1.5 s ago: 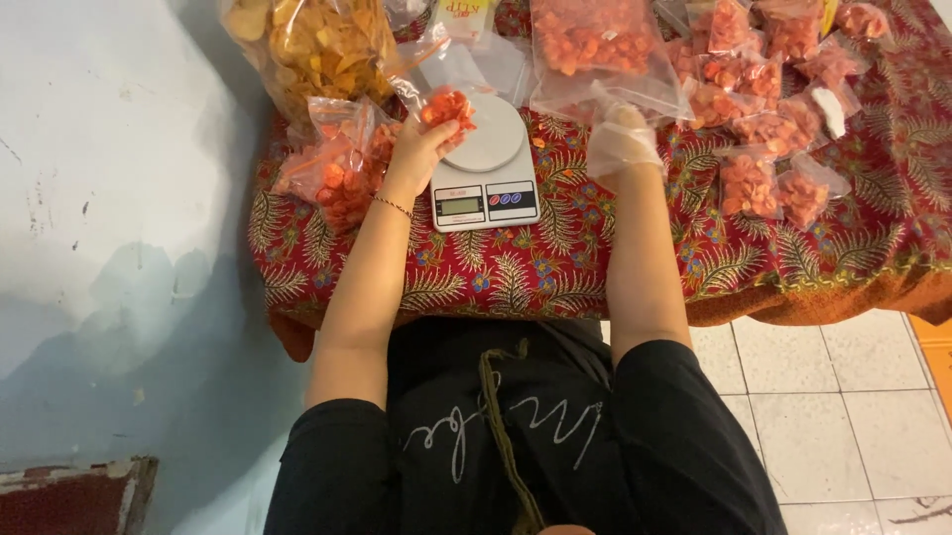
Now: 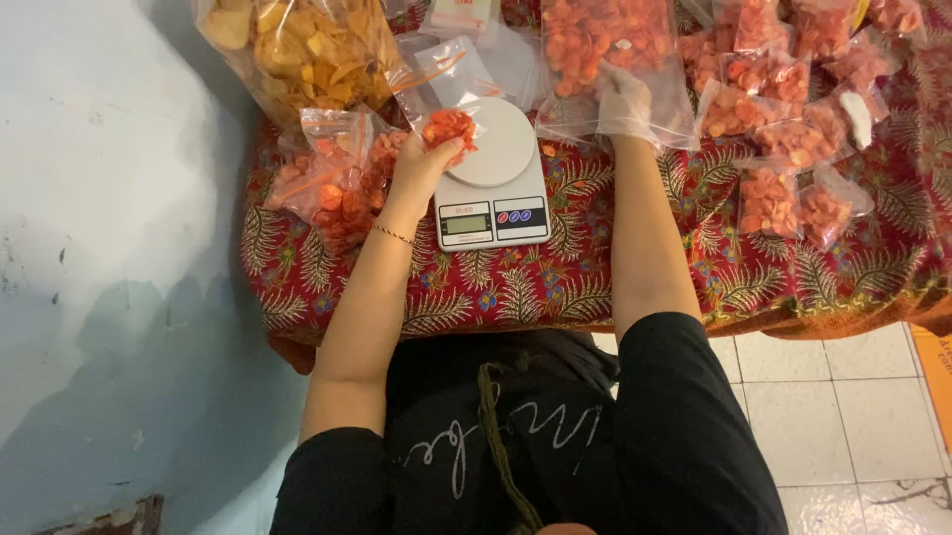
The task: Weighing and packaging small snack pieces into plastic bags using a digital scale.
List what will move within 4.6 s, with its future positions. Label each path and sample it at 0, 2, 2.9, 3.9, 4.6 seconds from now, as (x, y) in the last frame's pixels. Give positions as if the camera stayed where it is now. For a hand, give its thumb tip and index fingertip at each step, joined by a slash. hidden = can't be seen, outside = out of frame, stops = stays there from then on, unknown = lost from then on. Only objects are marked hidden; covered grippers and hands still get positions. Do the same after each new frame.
right hand: (598, 73)/(598, 68) (581, 113)/(579, 108) (562, 111)/(563, 107) (565, 114)/(565, 110) (570, 108)/(566, 95)

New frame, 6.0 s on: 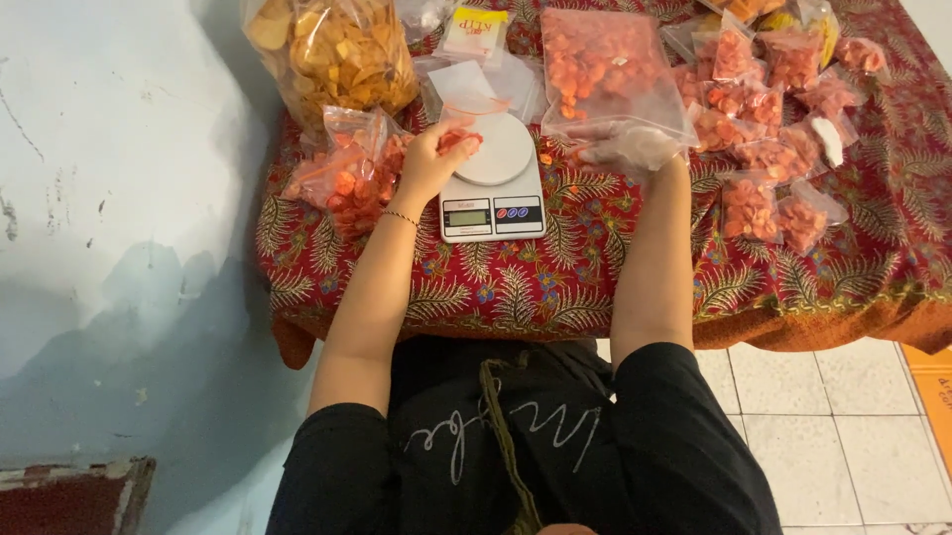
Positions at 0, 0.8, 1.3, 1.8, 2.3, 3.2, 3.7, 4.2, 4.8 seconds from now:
small zip bag of orange snack pieces: (463, 131) (479, 148) (476, 148) (474, 146) (478, 144) (480, 147) (480, 148) (480, 145) (445, 104)
handful of orange snack pieces: (592, 152) (516, 104) (502, 113) (499, 108) (525, 69) (498, 101) hidden hidden hidden
left hand: (481, 146)/(474, 123) (487, 157)/(485, 133) (485, 155)/(484, 131) (485, 154)/(485, 129) (483, 152)/(483, 133) (485, 154)/(485, 136) (488, 156)/(488, 136) (488, 155)/(490, 134) (460, 131)/(452, 105)
right hand: (581, 158)/(563, 134) (515, 112)/(507, 60) (496, 117)/(489, 104) (494, 115)/(478, 63) (524, 54)/(520, 24) (508, 107)/(471, 59) (503, 102)/(478, 42) (496, 82)/(479, 34) (561, 168)/(565, 171)

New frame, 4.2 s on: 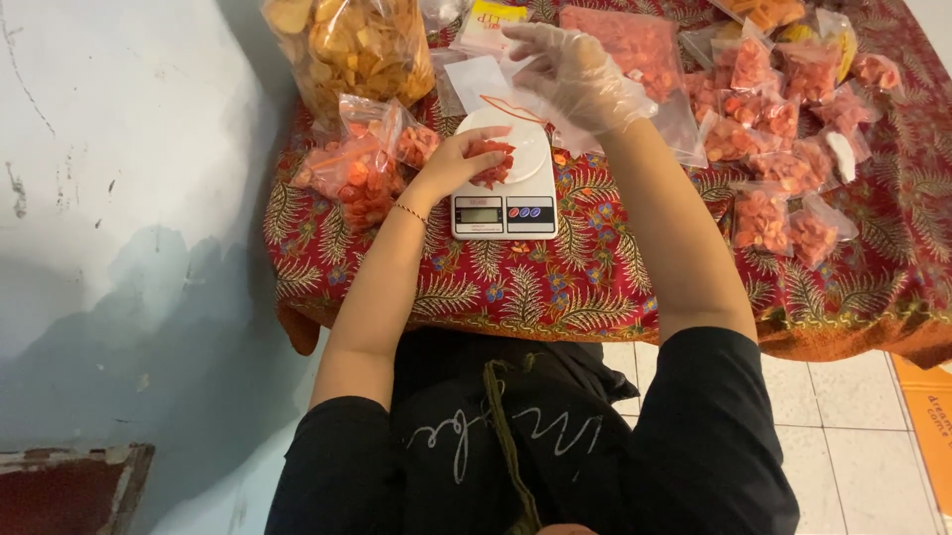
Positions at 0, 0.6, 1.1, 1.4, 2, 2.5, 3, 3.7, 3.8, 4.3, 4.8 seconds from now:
small zip bag of orange snack pieces: (497, 144) (462, 100) (479, 101) (474, 106) (486, 124) (480, 127) (492, 122) (483, 106) (475, 108) (474, 125) (474, 112)
large zip bag of orange snack pieces: (634, 74) (634, 74) (634, 74) (624, 54) (621, 52) (622, 47) (639, 38) (648, 48) (648, 43) (638, 55) (631, 51)
left hand: (505, 154)/(507, 133) (476, 128)/(470, 101) (494, 121)/(489, 103) (486, 129)/(483, 115) (497, 144)/(494, 116) (494, 140)/(493, 120) (501, 134)/(497, 111) (500, 113)/(492, 98) (494, 116)/(487, 101) (487, 135)/(482, 117) (495, 134)/(483, 109)
right hand: (520, 81)/(506, 31) (580, 171)/(582, 175) (613, 150)/(616, 148) (610, 146)/(622, 147) (583, 120)/(576, 93) (581, 112)/(579, 95) (588, 107)/(588, 91) (583, 120)/(588, 115) (584, 122)/(587, 119) (591, 112)/(588, 115) (595, 111)/(595, 103)

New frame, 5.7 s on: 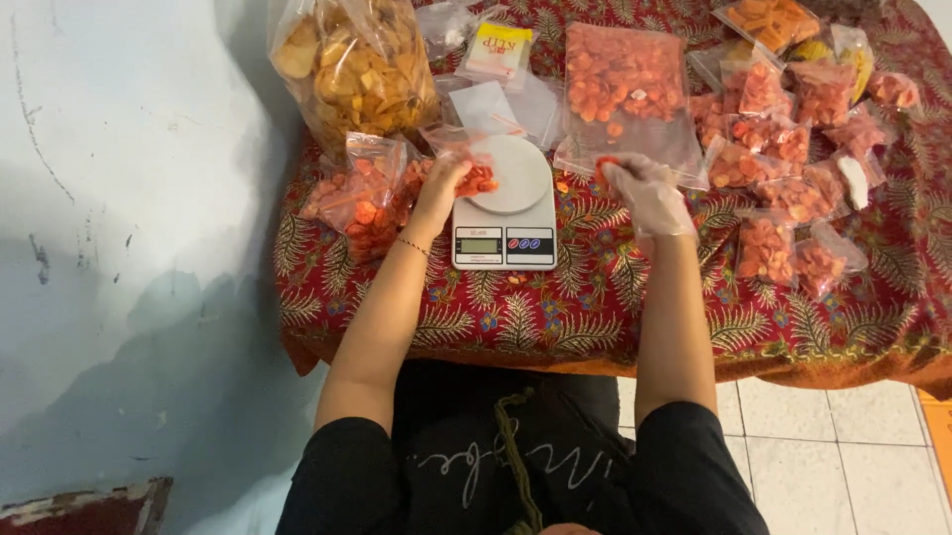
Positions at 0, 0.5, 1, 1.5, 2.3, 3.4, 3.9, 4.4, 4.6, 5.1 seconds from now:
small zip bag of orange snack pieces: (469, 165) (488, 179) (488, 188) (495, 187) (507, 176) (507, 171) (515, 167) (512, 148) (505, 138) (499, 136)
handful of orange snack pieces: (605, 169) (567, 136) (569, 139) (564, 142) (542, 155) (526, 158) (536, 170) hidden hidden hidden
left hand: (479, 158)/(478, 155) (511, 182)/(485, 130) (523, 202)/(480, 127) (527, 216)/(484, 138) (535, 203)/(519, 130) (535, 194)/(512, 127) (542, 208)/(519, 129) (505, 163)/(513, 141) (501, 157)/(502, 133) (505, 164)/(500, 126)
right hand: (602, 169)/(602, 162) (568, 132)/(565, 128) (569, 138)/(569, 133) (563, 143)/(564, 138) (540, 157)/(542, 149) (530, 166)/(532, 160) (548, 165)/(539, 152) (573, 131)/(580, 140) (590, 127)/(584, 126) (584, 191)/(594, 199)

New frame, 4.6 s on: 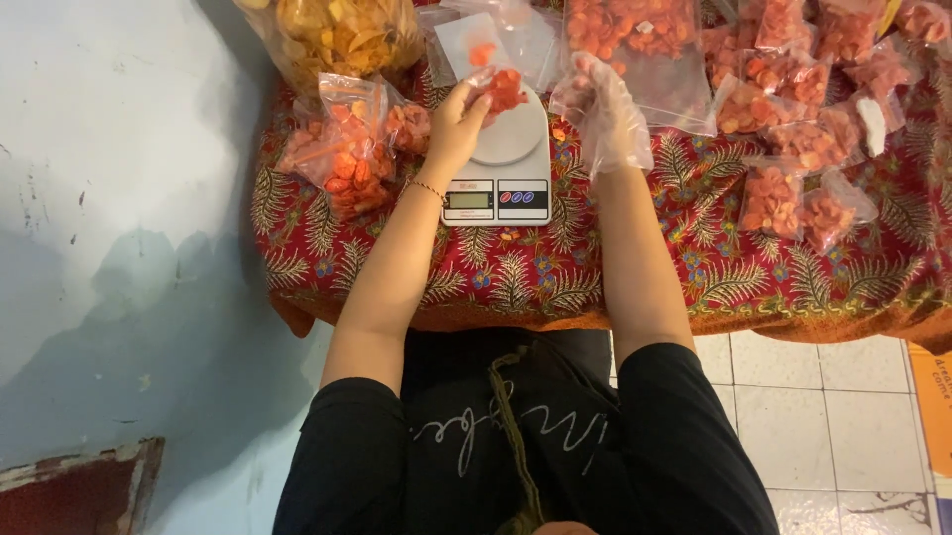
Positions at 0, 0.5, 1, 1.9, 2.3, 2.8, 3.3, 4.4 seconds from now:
small zip bag of orange snack pieces: (492, 77) (485, 74) (480, 66) (461, 72) (459, 74) (462, 70) (479, 60) (476, 71)
left hand: (488, 99)/(489, 71) (492, 107)/(486, 62) (487, 100)/(484, 82) (486, 97)/(477, 85) (486, 97)/(467, 66) (485, 100)/(466, 63) (492, 105)/(479, 62) (490, 98)/(481, 78)
right hand: (584, 61)/(578, 60) (577, 136)/(588, 145) (619, 114)/(613, 119) (602, 110)/(600, 109) (612, 101)/(599, 81) (595, 129)/(609, 66) (575, 127)/(598, 73) (568, 129)/(586, 88)

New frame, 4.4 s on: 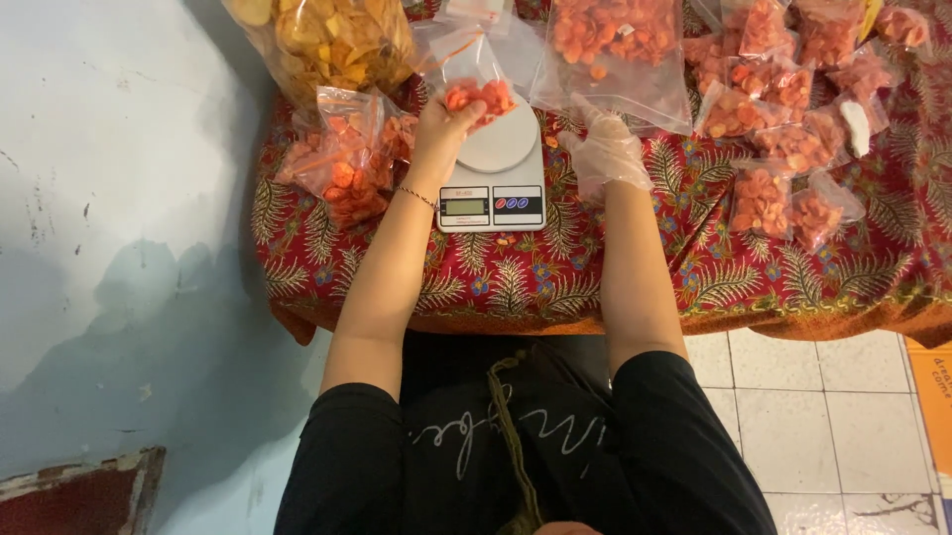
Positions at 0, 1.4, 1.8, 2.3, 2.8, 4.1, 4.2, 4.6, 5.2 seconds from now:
small zip bag of orange snack pieces: (470, 80) (446, 79) (436, 78) (442, 79) (447, 82) (452, 83) (454, 85) (475, 104) (487, 127)
left hand: (484, 107)/(475, 87) (470, 93)/(450, 67) (451, 90)/(440, 64) (452, 95)/(443, 67) (460, 93)/(449, 73) (459, 95)/(452, 71) (457, 95)/(450, 67) (464, 118)/(476, 83) (509, 154)/(492, 94)
right hand: (561, 135)/(577, 95) (574, 130)/(572, 120) (574, 136)/(574, 142) (578, 108)/(609, 62) (557, 43)/outside (582, 74)/(597, 47) (584, 82)/(602, 53) (589, 138)/(593, 121) (601, 139)/(591, 107)

